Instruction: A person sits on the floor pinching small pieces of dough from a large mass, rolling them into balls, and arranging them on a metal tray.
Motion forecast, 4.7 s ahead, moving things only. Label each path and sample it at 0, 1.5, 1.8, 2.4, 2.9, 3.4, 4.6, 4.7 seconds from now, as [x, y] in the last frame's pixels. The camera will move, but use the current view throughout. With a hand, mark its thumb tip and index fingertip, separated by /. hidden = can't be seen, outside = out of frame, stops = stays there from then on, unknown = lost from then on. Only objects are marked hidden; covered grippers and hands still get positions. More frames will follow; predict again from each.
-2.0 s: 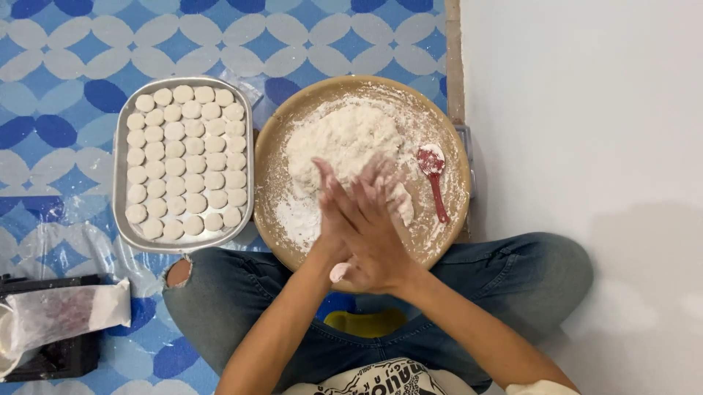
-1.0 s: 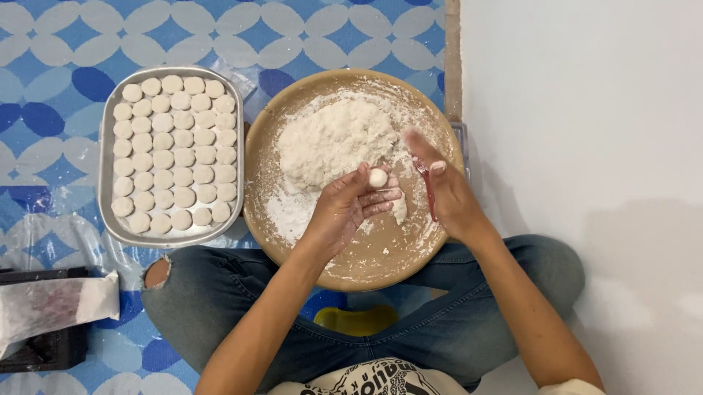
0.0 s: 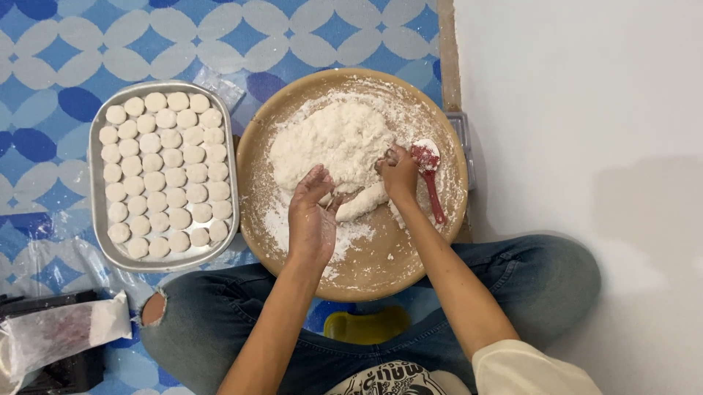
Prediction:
small dough ball: hidden hidden hidden [373, 186] [385, 201] [387, 199] [351, 241] [347, 245]
left hand: [331, 181]/[321, 167] [365, 218]/[358, 203] [364, 214]/[354, 201] [369, 179]/[376, 174] [378, 184]/[387, 157] [403, 208]/[385, 155] [288, 219]/[341, 159] [272, 198]/[343, 141]
right hand: [380, 164]/[393, 148] [378, 190]/[386, 180] [397, 176]/[399, 168] [365, 194]/[395, 147] [405, 147]/[385, 124] [390, 147]/[414, 117] [326, 285]/[306, 166] [337, 245]/[329, 140]

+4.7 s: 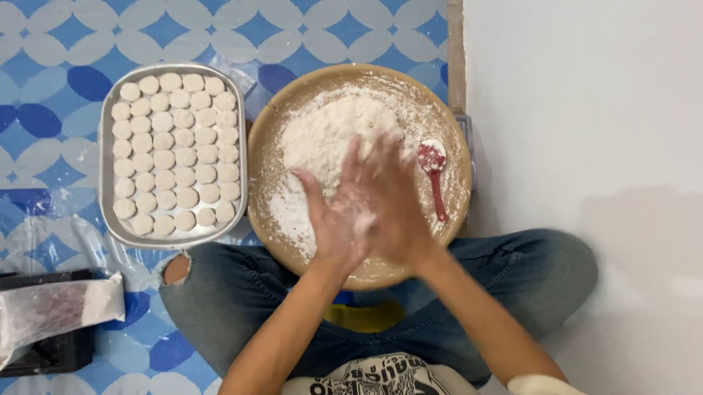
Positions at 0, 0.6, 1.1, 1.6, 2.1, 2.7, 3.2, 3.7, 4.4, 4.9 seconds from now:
small dough ball: [364, 223] [380, 206] [393, 194] [397, 187] [391, 203] [375, 217] hidden hidden hidden hidden
left hand: [292, 174]/[360, 126] [325, 169]/[367, 151] [383, 188]/[383, 149] [370, 178]/[378, 148] [288, 178]/[331, 142] [307, 168]/[376, 137] [279, 175]/[348, 132] [284, 166]/[354, 138] [346, 218]/[333, 169] [287, 160]/[355, 141]
right hand: [360, 217]/[354, 119] [324, 240]/[332, 172] [468, 141]/[449, 69] [429, 150]/[383, 84] [408, 212]/[365, 147] [369, 232]/[362, 150] [327, 245]/[328, 170] [356, 200]/[351, 149] [346, 240]/[345, 152] [307, 294]/[304, 224]

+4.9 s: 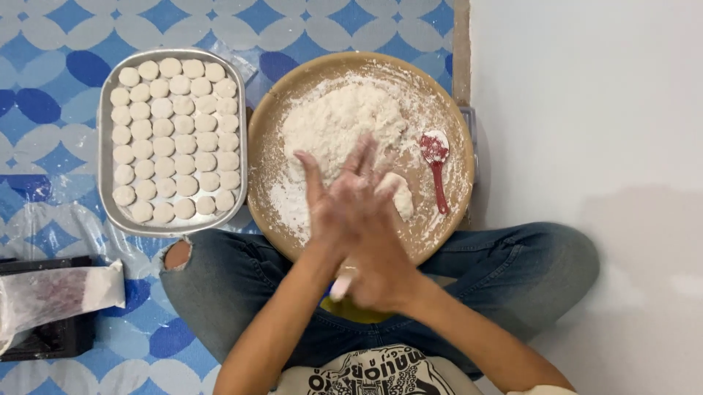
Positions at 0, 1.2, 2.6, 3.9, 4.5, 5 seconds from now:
left hand: [293, 152]/[361, 134] [362, 156]/[364, 138] [377, 245]/[337, 210] [377, 239]/[350, 206] [374, 234]/[340, 204] [365, 227]/[350, 183]
right hand: [311, 286]/[309, 216] [363, 249]/[362, 227] [400, 224]/[402, 208] [393, 227]/[393, 217] stops

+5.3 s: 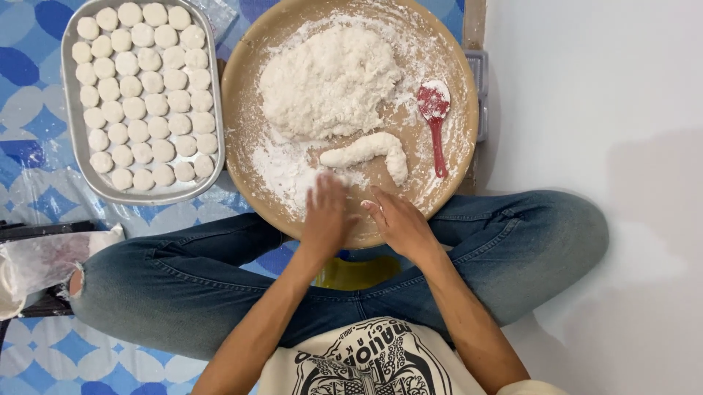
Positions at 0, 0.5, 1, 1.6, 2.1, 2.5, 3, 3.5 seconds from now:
small dough ball: hidden hidden [330, 176] [341, 179] [354, 192] [351, 189] [341, 181] [336, 172]
left hand: [359, 218]/[339, 176] [359, 209]/[333, 172] [336, 187]/[323, 172] [341, 184]/[333, 171] [355, 191]/[353, 171] [365, 201]/[358, 151] [347, 194]/[345, 145] [343, 173]/[356, 143]
right hand: [367, 202]/[375, 189] [376, 205]/[372, 187] [369, 206]/[369, 190] [371, 203]/[366, 182] [356, 211]/[356, 164] [345, 216]/[338, 172] [335, 199]/[328, 170] [347, 170]/[346, 137]

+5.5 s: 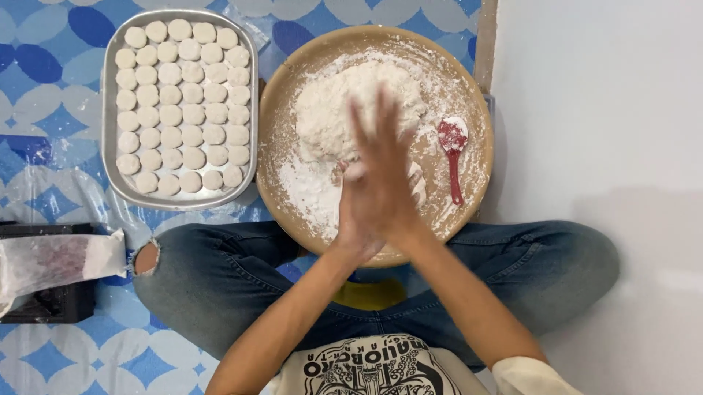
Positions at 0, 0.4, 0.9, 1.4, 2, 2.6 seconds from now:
left hand: [346, 165]/[381, 148] [344, 156]/[391, 145] [301, 218]/[328, 156] [293, 158]/[376, 141] [301, 262]/[284, 170] [280, 218]/[292, 158]
right hand: [354, 184]/[359, 104] [330, 234]/[337, 139] [324, 229]/[329, 156] [380, 179]/[351, 106] [314, 221]/[317, 145] [339, 232]/[315, 135]

